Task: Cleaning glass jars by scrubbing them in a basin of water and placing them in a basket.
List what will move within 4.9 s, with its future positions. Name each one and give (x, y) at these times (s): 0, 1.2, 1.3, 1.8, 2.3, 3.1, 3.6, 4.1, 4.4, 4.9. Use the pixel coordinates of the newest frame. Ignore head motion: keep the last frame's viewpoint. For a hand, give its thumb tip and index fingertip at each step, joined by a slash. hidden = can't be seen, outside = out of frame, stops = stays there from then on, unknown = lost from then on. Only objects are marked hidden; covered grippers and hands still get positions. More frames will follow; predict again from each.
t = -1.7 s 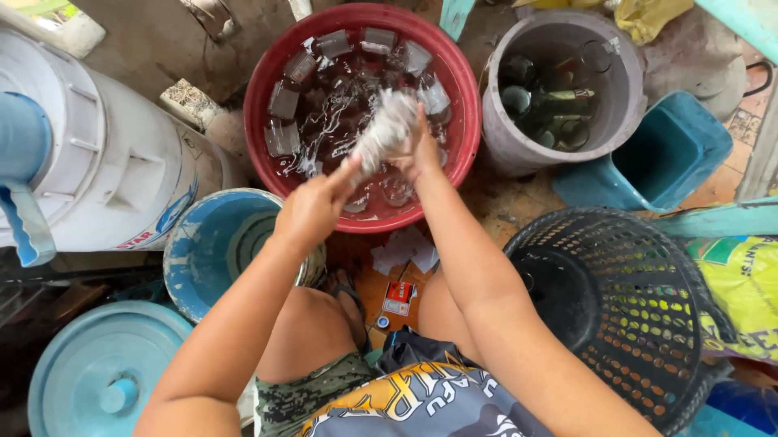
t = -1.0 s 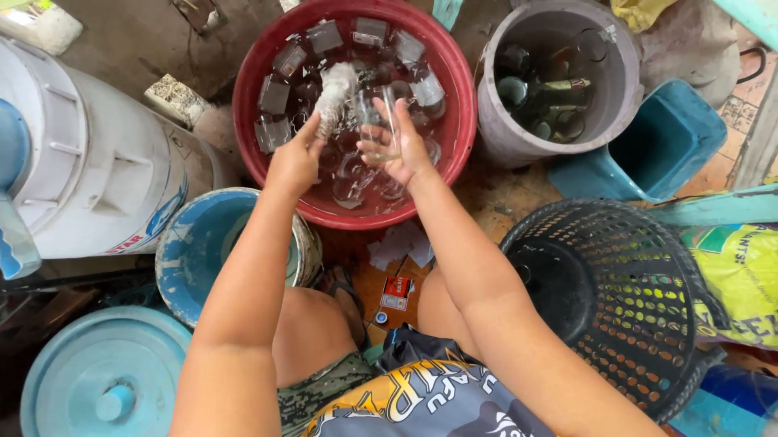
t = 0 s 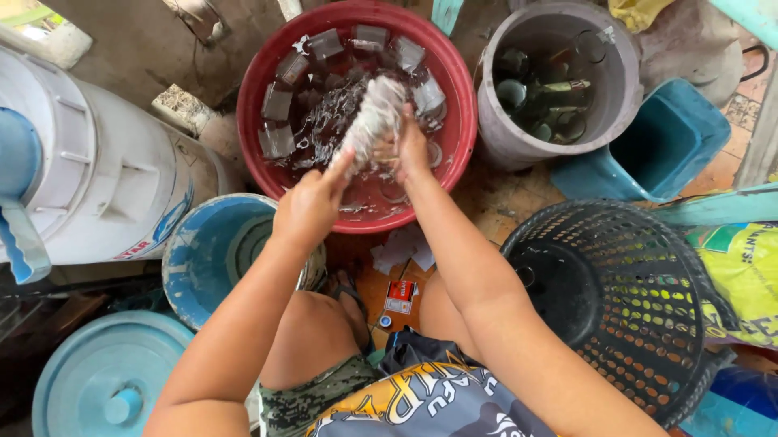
white cloth-wrapped scrubbing stick: (368, 127) (362, 128) (333, 108) (374, 152) (348, 185) (328, 132) (315, 121) (346, 178) (333, 147) (333, 147)
clear glass jar: (393, 131) (393, 130) (386, 122) (392, 110) (399, 106) (407, 119) (376, 124) (385, 101) (409, 119) (390, 138)
left hand: (344, 185)/(351, 156) (339, 184)/(343, 153) (320, 160)/(314, 123) (344, 206)/(350, 175) (349, 207)/(346, 186) (308, 184)/(308, 150) (306, 168)/(302, 133) (330, 199)/(336, 190) (307, 176)/(309, 160) (298, 163)/(315, 151)
right hand: (407, 103)/(392, 114) (409, 100)/(387, 104) (414, 103)/(377, 100) (407, 106)/(384, 104) (428, 97)/(391, 104) (425, 100)/(405, 101) (374, 139)/(372, 109) (415, 107)/(409, 107) (452, 103)/(428, 111) (422, 104)/(409, 120)

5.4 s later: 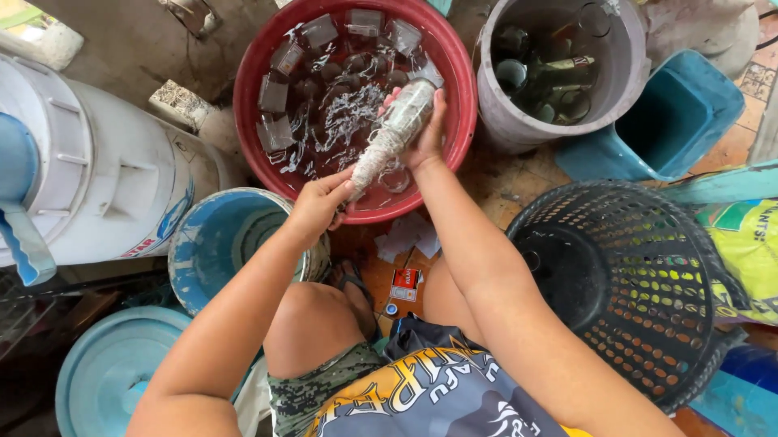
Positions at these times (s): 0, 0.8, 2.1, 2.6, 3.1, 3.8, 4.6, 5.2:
white cloth-wrapped scrubbing stick: (381, 152) (392, 148) (362, 153) (369, 143) (382, 146) (404, 150) (396, 144) (334, 163)
clear glass jar: (410, 109) (416, 105) (418, 115) (423, 124) (427, 112) (434, 110) (441, 98) (416, 122)
left hand: (351, 183)/(356, 168) (361, 185)/(376, 174) (322, 199)/(315, 180) (331, 174)/(334, 147) unknown
right hand: (441, 90)/(401, 89) (441, 81)/(410, 77) (455, 87)/(434, 97) (445, 93)/(425, 105) (449, 93)/(421, 86) (470, 90)/(419, 86) (472, 84)/(442, 66) (434, 105)/(441, 113)

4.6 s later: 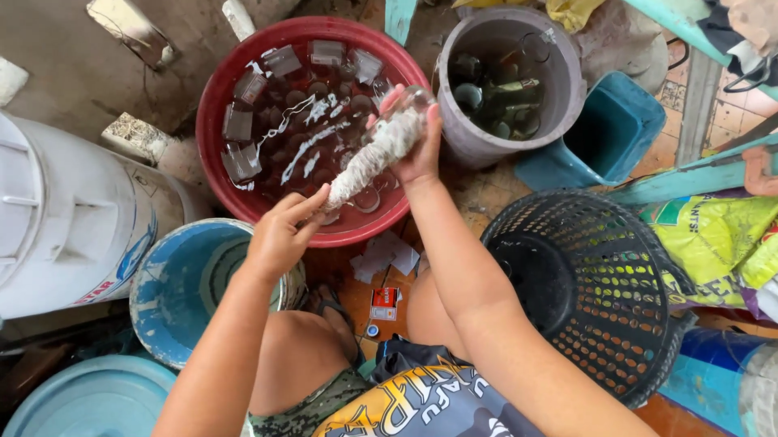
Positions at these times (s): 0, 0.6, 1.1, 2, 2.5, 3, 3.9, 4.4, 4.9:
white cloth-wrapped scrubbing stick: (365, 164) (302, 187) (275, 160) (302, 177) (321, 185) (301, 177) (328, 147) (310, 184) (304, 166)
clear glass jar: (404, 119) (381, 143) (389, 168) (363, 168) (367, 157) (365, 169) (366, 127) (354, 118) (354, 129)
left hand: (320, 218)/(328, 193) (292, 212)/(292, 199) (271, 203)/(263, 184) (290, 210)/(287, 194) (304, 214)/(306, 199) (290, 212)/(286, 196) (302, 199)/(301, 172) (289, 237)/(286, 214) (296, 236)/(288, 211)
right hand: (432, 105)/(402, 89) (397, 126)/(404, 134) (390, 154)/(407, 162) (370, 153)/(376, 154) (375, 139)/(371, 147) (367, 153)/(380, 163) (376, 103)/(363, 109) (376, 117)/(384, 113) (371, 125)/(348, 117)

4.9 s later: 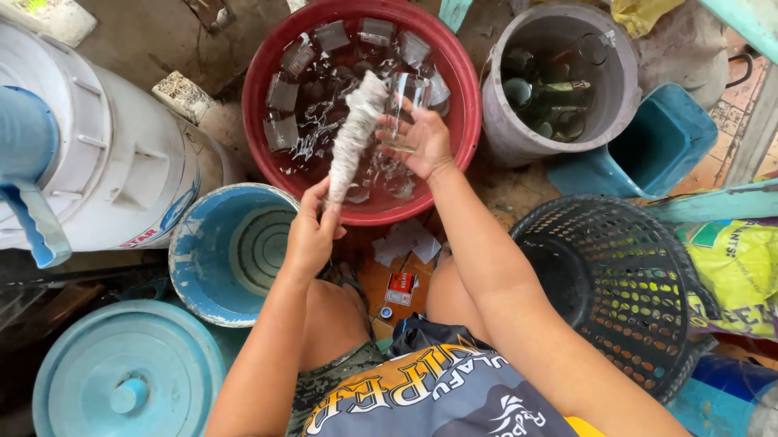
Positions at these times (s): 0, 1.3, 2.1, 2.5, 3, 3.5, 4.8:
white cloth-wrapped scrubbing stick: (354, 140) (364, 129) (339, 104) (385, 164) (368, 125) (386, 163) (385, 129)
clear glass jar: (404, 109) (399, 119) (392, 117) (403, 106) (397, 124) (407, 103) (407, 106)
left hand: (337, 206)/(332, 181) (334, 202)/(343, 172) (326, 178)/(321, 141) (340, 219)/(353, 193) (335, 196)/(341, 166) (340, 219)/(353, 193) (342, 195)/(354, 167)
right hand: (422, 107)/(399, 97) (425, 94)/(395, 108) (411, 102)/(380, 103) (419, 97)/(400, 96) (412, 98)/(391, 100) (422, 96)/(407, 93) (426, 89)/(404, 89)

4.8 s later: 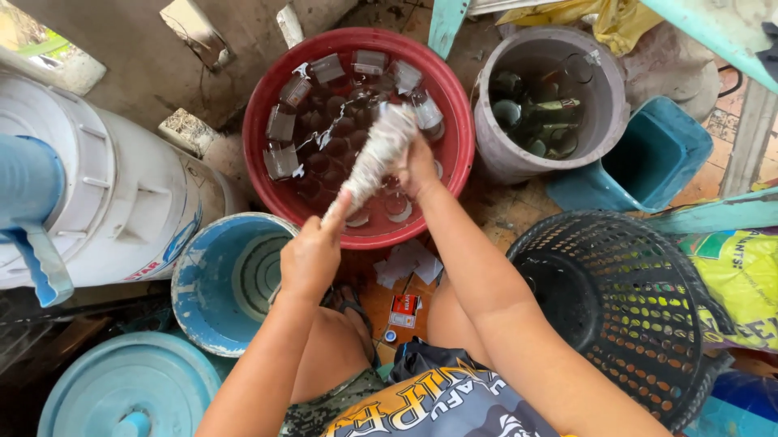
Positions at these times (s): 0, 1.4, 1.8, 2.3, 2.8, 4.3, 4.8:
white cloth-wrapped scrubbing stick: (376, 158) (303, 143) (313, 133) (299, 128) (280, 171) (259, 157) (302, 153)
clear glass jar: (399, 134) (402, 175) (383, 189) (434, 161) (625, 295) (552, 347) hidden
left hand: (336, 223)/(347, 196) (314, 189)/(298, 171) (323, 181)/(304, 158) (315, 177)/(290, 157) (291, 195)/(265, 178) (280, 200)/(249, 186) (312, 201)/(292, 173)
right hand: (415, 117)/(395, 117) (416, 192)/(409, 161) (392, 200)/(386, 179) (432, 174)/(446, 151) (636, 302)/(662, 283) (590, 321)/(613, 296) (419, 133)/(435, 112)

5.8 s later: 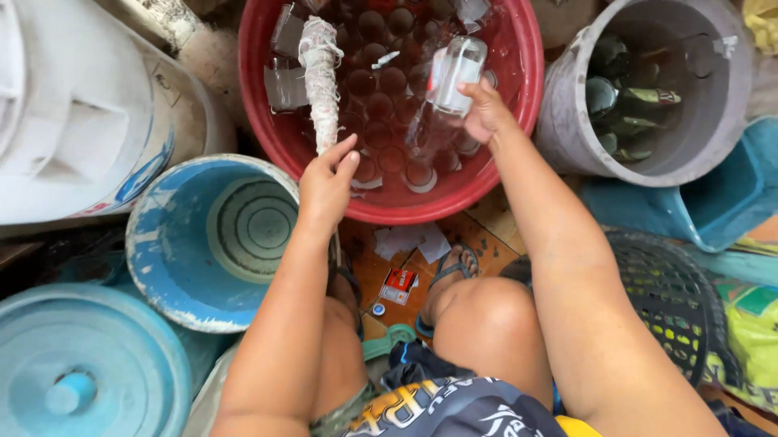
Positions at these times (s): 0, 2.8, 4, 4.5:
white cloth-wrapped scrubbing stick: (321, 91) (339, 142) (433, 154) (385, 94)
clear glass jar: (457, 76) hidden (496, 118) (478, 110)
left hand: (353, 155)/(355, 137) (329, 199)/(334, 164) (380, 227)/(390, 180) (357, 159)/(366, 123)

